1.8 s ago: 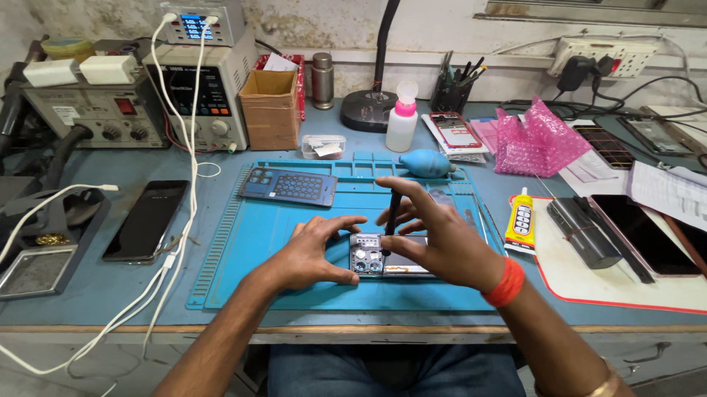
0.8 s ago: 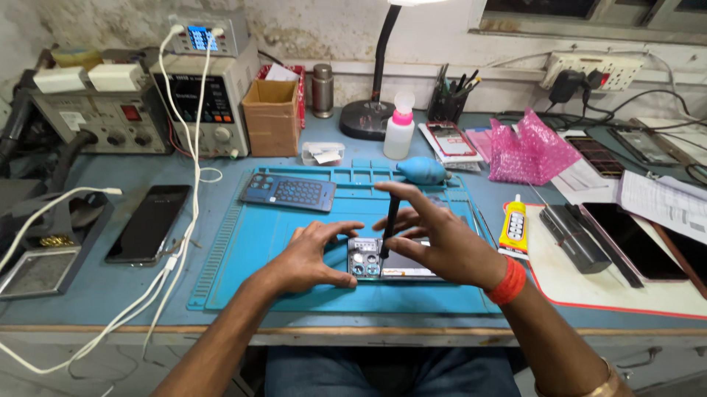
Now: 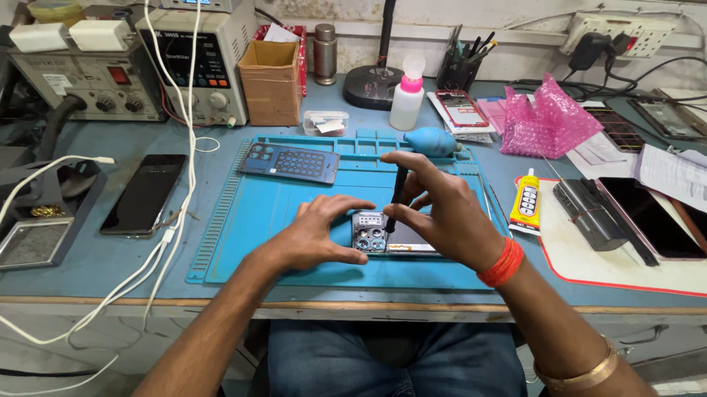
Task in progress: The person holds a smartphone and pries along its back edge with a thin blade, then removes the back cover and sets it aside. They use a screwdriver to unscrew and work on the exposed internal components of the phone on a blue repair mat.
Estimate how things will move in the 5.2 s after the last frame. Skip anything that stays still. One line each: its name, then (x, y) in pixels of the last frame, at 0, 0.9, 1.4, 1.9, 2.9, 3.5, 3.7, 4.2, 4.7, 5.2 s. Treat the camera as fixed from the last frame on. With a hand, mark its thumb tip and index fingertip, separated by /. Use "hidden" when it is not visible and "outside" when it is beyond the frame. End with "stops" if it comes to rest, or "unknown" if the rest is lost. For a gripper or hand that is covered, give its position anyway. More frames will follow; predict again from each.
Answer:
black precision screwdriver: (397, 200) (396, 200) (399, 200) (389, 202) (375, 210) (380, 203) (379, 206) stops
left hand: (364, 268)/(374, 209) (380, 266)/(383, 230) (384, 267)/(384, 241) (335, 235)/(337, 229) (328, 257)/(331, 245) (358, 264)/(362, 202) (358, 262)/(357, 202) (363, 266)/(359, 211) (361, 267)/(363, 205) (359, 269)/(365, 204)
right hand: (390, 210)/(387, 156) (390, 217)/(388, 156) (396, 215)/(393, 152) (380, 216)/(382, 156) (369, 221)/(356, 173) (366, 217)/(365, 161) (371, 218)/(368, 165) (375, 218)/(371, 170) (379, 227)/(363, 175) (373, 219)/(373, 165)

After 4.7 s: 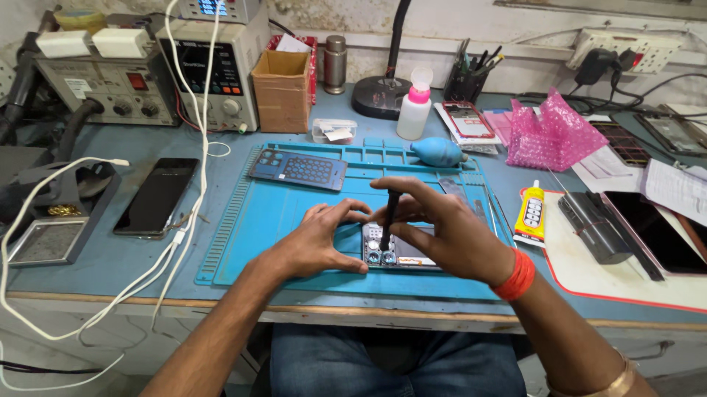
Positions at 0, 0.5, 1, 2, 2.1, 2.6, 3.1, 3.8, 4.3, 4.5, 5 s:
black precision screwdriver: (389, 221) (389, 217) (386, 220) (394, 216) (396, 215) (392, 217) (399, 217) (393, 207) (390, 215) (389, 216) (385, 219)
left hand: (365, 274)/(368, 212) (363, 276)/(370, 211) (366, 274)/(371, 211) (365, 275)/(373, 212) (364, 276)/(371, 214) (364, 276)/(373, 214) (364, 276)/(374, 215) (352, 267)/(351, 256) (343, 264)/(341, 255) (344, 264)/(342, 255) (353, 266)/(358, 238)
right hand: (384, 235)/(370, 183) (378, 226)/(380, 174) (381, 236)/(365, 181) (389, 232)/(378, 176) (392, 227)/(388, 178) (388, 234)/(376, 179) (397, 229)/(385, 180) (387, 218)/(387, 164) (384, 226)/(378, 179) (385, 226)/(378, 181) (373, 232)/(368, 188)

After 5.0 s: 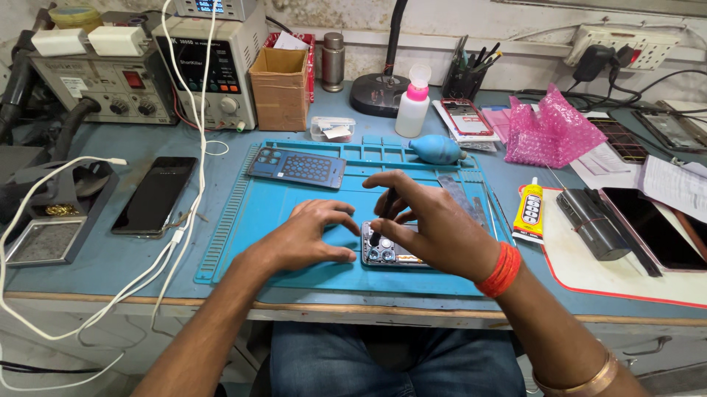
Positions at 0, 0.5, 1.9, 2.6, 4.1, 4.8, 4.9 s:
left hand: (352, 263)/(357, 236) (359, 268)/(365, 232) outside (386, 258)/(376, 253) (361, 271)/(367, 250) stops
right hand: (373, 230)/(367, 186) (373, 232)/(353, 198) (368, 217)/(356, 192) (367, 227)/(357, 195) (381, 223)/(383, 204) (381, 224)/(381, 197) (382, 217)/(385, 194)

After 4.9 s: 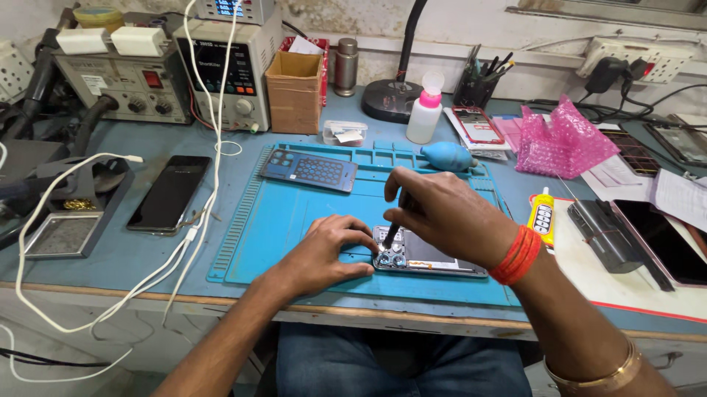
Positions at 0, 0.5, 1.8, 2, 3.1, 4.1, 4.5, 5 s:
black precision screwdriver: (398, 221) (398, 230) (416, 234) (420, 235) (412, 231) (402, 225) (394, 231) (395, 229)
left hand: (369, 275)/(375, 255) (370, 270)/(373, 240) (366, 256)/(376, 242) (370, 264)/(375, 254) (373, 266)/(383, 259) (363, 259)/(372, 231) (365, 267)/(375, 236) (368, 272)/(378, 238)
right hand: (392, 222)/(395, 199) (374, 240)/(380, 227) (430, 291)/(412, 267) (419, 244)/(421, 227) (411, 241)/(412, 219) (395, 227)/(402, 217) (388, 233)/(395, 228) (391, 238)/(394, 225)

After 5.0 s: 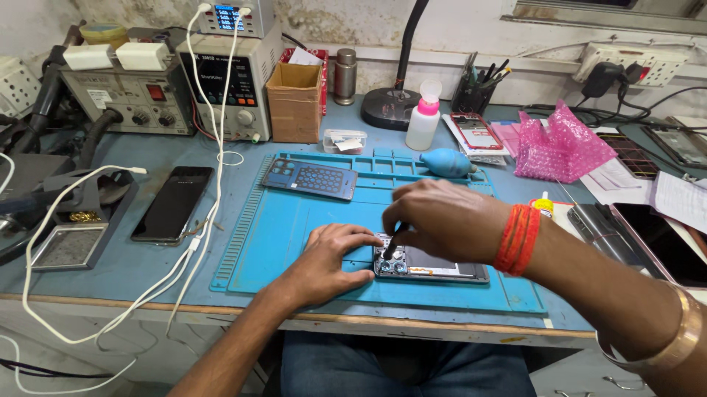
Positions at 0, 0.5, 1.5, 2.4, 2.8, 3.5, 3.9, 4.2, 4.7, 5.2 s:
black precision screwdriver: (397, 236) (397, 236) (399, 221) (386, 219) (395, 222) (388, 222) (384, 228) (386, 223) stops
left hand: (370, 279)/(380, 245) (370, 279)/(378, 251) (356, 269)/(354, 263) (373, 279)/(373, 225) (384, 288)/(380, 213) (372, 285)/(370, 224) (371, 285)/(366, 224) (373, 287)/(372, 221) stops
right hand: (392, 245)/(395, 232) (399, 243)/(395, 233) (400, 221)/(396, 219) (382, 231)/(385, 219) (393, 226)/(398, 222) (380, 225)/(390, 216) (374, 228)/(382, 221) (379, 226)/(382, 218) (385, 226)/(383, 213) (385, 224)/(385, 222)

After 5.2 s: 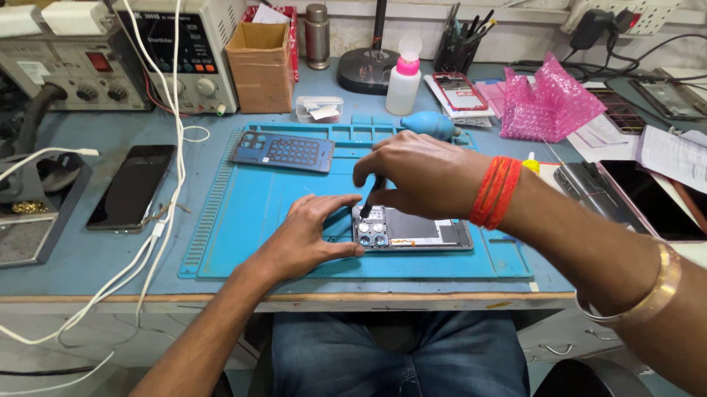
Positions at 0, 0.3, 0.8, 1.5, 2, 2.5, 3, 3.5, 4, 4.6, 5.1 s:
black precision screwdriver: (373, 194) (373, 195) (372, 193) (401, 190) (395, 189) (394, 190) (392, 190) (397, 189) (403, 189) (401, 189) (373, 193)
left hand: (361, 256)/(358, 198) (356, 237)/(359, 209) (354, 238)/(352, 226) (338, 245)/(338, 242) (339, 246)/(338, 242) (336, 244)/(334, 241) (338, 245)/(336, 241) (339, 244)/(338, 239) (339, 244)/(341, 239) (339, 243)/(341, 238) (354, 244)/(348, 227)
right hand: (367, 195)/(368, 194) (376, 199)/(377, 194) (378, 198)/(374, 192) (399, 186)/(400, 185) (388, 199)/(380, 174) (392, 190)/(397, 177) (388, 192)/(389, 177) (393, 193)/(395, 180) (397, 185)/(401, 178) (405, 188)/(396, 183) (382, 192)/(378, 187)

